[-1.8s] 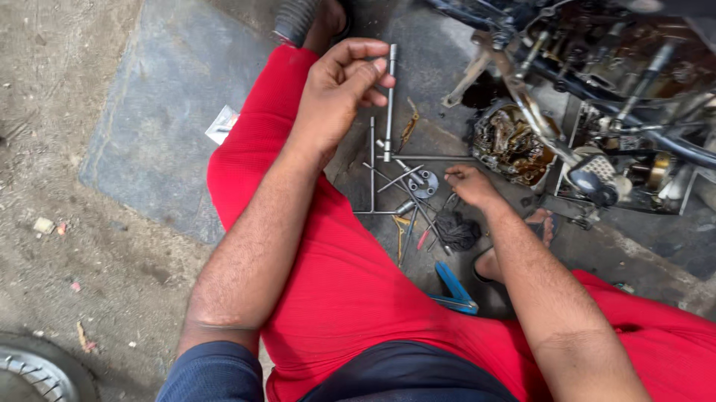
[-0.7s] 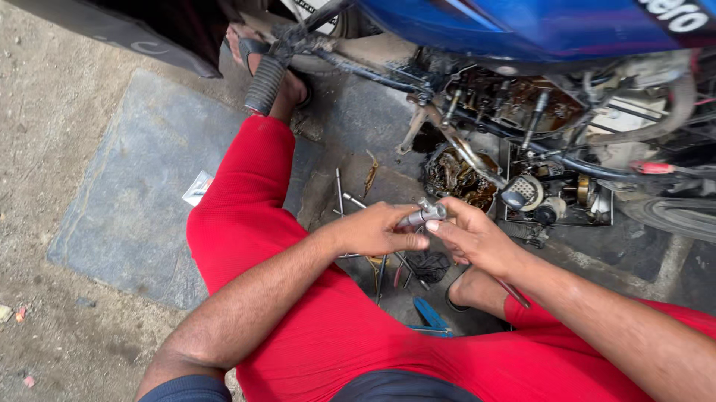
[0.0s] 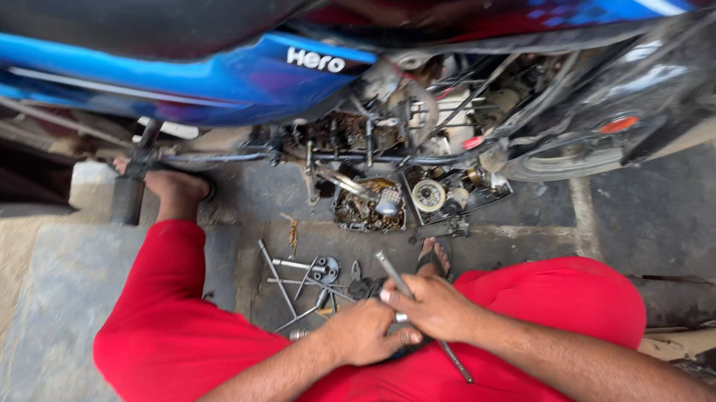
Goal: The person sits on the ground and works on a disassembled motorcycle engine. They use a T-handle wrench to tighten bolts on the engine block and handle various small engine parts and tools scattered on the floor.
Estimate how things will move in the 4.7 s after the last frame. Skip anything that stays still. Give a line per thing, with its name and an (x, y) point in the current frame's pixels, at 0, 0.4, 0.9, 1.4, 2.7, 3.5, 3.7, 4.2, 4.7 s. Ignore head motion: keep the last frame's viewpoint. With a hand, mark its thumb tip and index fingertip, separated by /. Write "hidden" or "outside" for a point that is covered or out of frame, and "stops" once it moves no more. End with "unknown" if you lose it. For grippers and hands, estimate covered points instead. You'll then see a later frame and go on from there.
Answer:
steel T-handle socket wrench: (416, 313) (393, 273) (324, 220) (315, 196) (289, 212) (301, 212) (303, 208) (291, 207) (310, 241)
left hand: (418, 340)/(406, 322) (369, 266)/(357, 239) (328, 206)/(337, 189) (310, 181)/(315, 168) (242, 264)/(236, 264) (261, 261)/(265, 251) (273, 259)/(274, 250) (305, 218)/(291, 237) (319, 273)/(311, 289)
right hand: (387, 295)/(389, 292) (394, 300)/(381, 298) (324, 269)/(317, 275) (315, 238)/(316, 230) (305, 257)/(338, 269) (329, 264)/(364, 272) (337, 265)/(359, 258) (333, 269)/(347, 260) (377, 344)/(374, 320)

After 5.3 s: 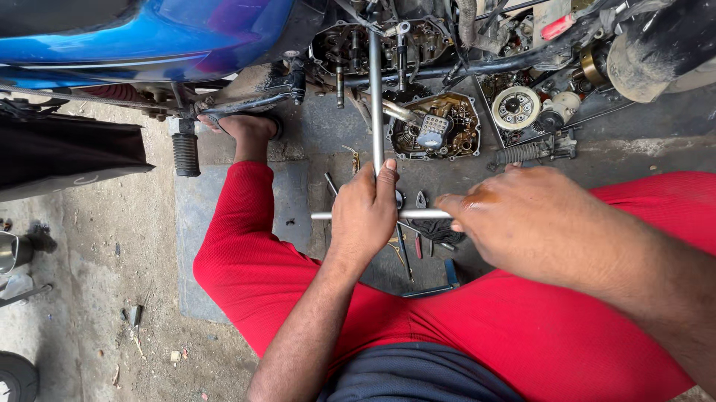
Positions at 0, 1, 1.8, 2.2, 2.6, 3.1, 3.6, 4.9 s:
steel T-handle socket wrench: (378, 145) (369, 128) (376, 149) (374, 147) (368, 152) (378, 152) (365, 151) (374, 148)
left hand: (390, 163)/(386, 187) (389, 179)/(392, 156) (337, 226)/(291, 222) (408, 193)/(380, 179) (383, 213)/(392, 195) (374, 187)/(391, 180) (392, 207)/(359, 184) (371, 197)/(377, 179)
right hand: (469, 228)/(455, 213) (282, 226)/(313, 170) (373, 206)/(396, 193) (368, 194)/(390, 201) (353, 144)/(368, 158) (356, 140)/(371, 152) (352, 133)/(367, 146) (355, 114)/(367, 132)

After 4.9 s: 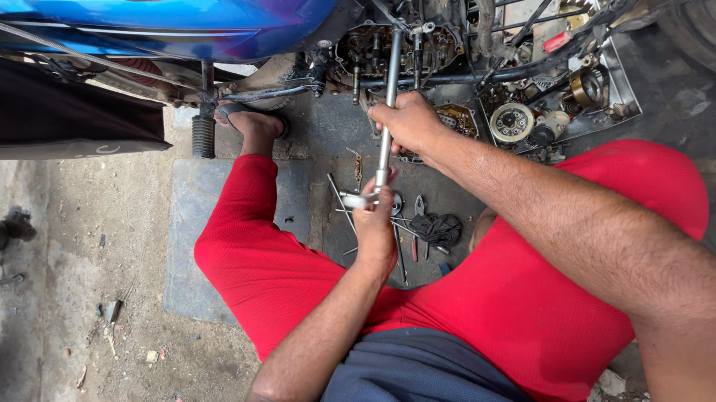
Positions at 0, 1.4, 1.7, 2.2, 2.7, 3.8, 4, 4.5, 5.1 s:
left hand: (385, 181)/(387, 171) (380, 204)/(399, 195) (364, 201)/(368, 193) (357, 207)/(359, 207) (406, 208)/(385, 185) (419, 198)/(426, 145) (407, 183)/(412, 166) (359, 159)/(381, 147) (400, 212)/(360, 197)
right hand: (371, 108)/(380, 126) (372, 94)/(381, 112) (368, 94)/(376, 114) (378, 98)/(387, 121) (372, 107)/(381, 126) (378, 79)/(395, 103) (375, 71)/(391, 99) (378, 115)/(381, 138) (386, 101)/(379, 133)

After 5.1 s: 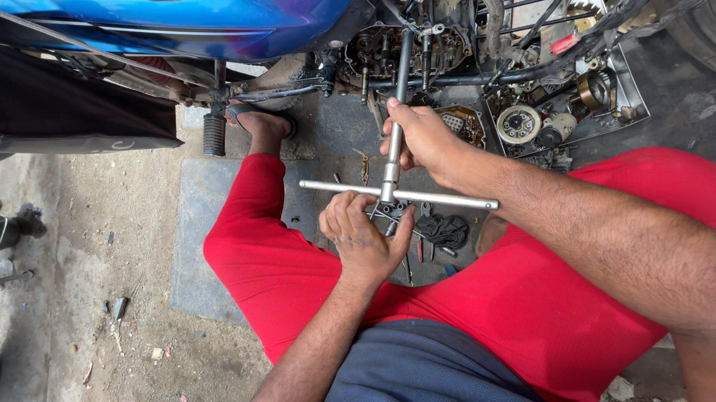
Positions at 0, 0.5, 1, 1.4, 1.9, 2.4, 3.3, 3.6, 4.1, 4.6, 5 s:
steel T-handle socket wrench: (395, 140) (393, 140) (391, 136) (389, 136) (394, 140) (397, 140) (406, 138) (394, 144) (400, 155) (389, 204) (411, 226)
left hand: (408, 211)/(368, 196) (412, 175)/(415, 173) (401, 200)/(390, 182) (407, 219)/(425, 209) (383, 197)/(413, 189) (393, 190)/(422, 181) (374, 177)/(398, 160) (392, 211)/(395, 209) (412, 206)/(402, 182) (383, 245)/(384, 228) (401, 220)/(393, 221)
right hand: (395, 102)/(387, 134) (387, 109)/(387, 134) (384, 105)/(382, 125) (385, 98)/(386, 117) (386, 98)/(387, 115) (391, 94)/(392, 111) (398, 94)/(400, 105) (390, 91)/(393, 107) (389, 114)/(395, 133) (419, 104)/(407, 119) (396, 191)/(392, 197)

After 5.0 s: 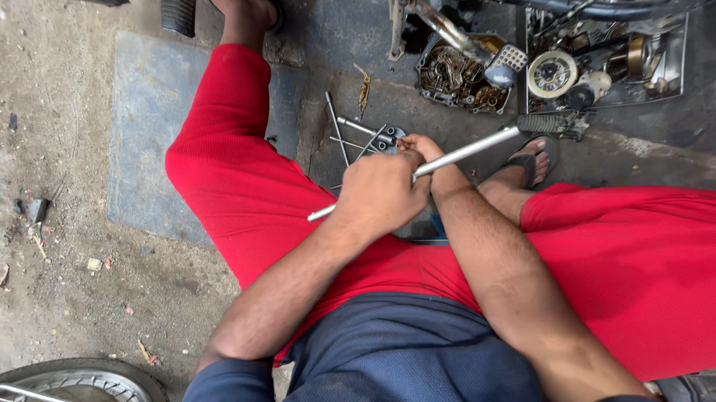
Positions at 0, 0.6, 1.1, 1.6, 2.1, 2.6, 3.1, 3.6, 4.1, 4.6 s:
steel T-handle socket wrench: (416, 173) (468, 135) (378, 99) (330, 141) (331, 143) (323, 143) (323, 145) (320, 142) (315, 143) (326, 146)
small steel socket: hidden hidden hidden hidden outside outside outside (523, 25) (509, 84) (498, 127)
small metal nut: (402, 143) (428, 138) (448, 134) hidden hidden hidden hidden hidden hidden hidden
left hand: (426, 172)/(413, 170) (485, 137)/(475, 132) (378, 128)/(381, 140) (339, 129)/(335, 139) (333, 126)/(337, 135) (325, 125)/(327, 135) (320, 127)/(328, 134) (318, 124)/(321, 135) (316, 125)/(315, 137) (333, 135)/(336, 144)
right hand: (396, 125)/(390, 132) (496, 139)/(487, 139) (454, 134)/(458, 124) (435, 158)/(444, 154) outside outside outside unknown

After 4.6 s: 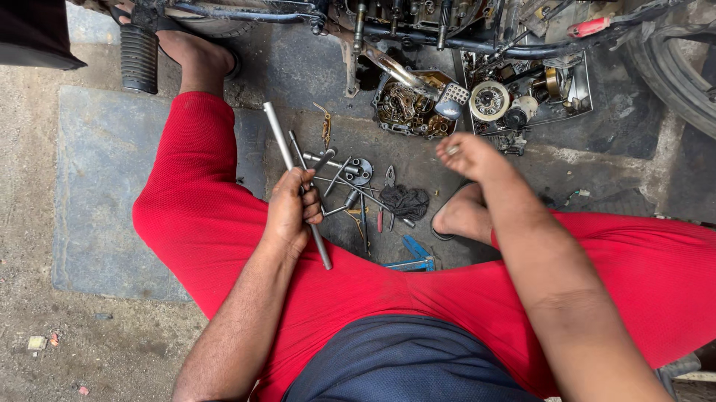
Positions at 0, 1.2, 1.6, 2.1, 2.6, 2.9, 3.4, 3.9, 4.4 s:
steel T-handle socket wrench: (299, 184) (330, 89) (335, 94) (326, 90) (331, 86) (328, 85) (314, 82) (306, 94) (277, 97)
small steel socket: (452, 150) outside outside outside outside outside hidden hidden hidden
left hand: (304, 172)/(308, 181) (336, 130)/(339, 160) (346, 136)/(346, 160) (330, 121)/(325, 145) (349, 118)/(336, 137) (371, 165)/(352, 141) (304, 141)/(299, 123) (275, 142)/(273, 134) (255, 155)/(249, 149)
right hand: (450, 140)/(446, 141) (343, 13)/(322, 26) (346, 22)/(328, 35) (339, 83)/(315, 104) (310, 139)/(294, 152) (290, 136)/(288, 141) (278, 131)/(269, 123) (283, 124)/(280, 138) (282, 145)/(280, 150)

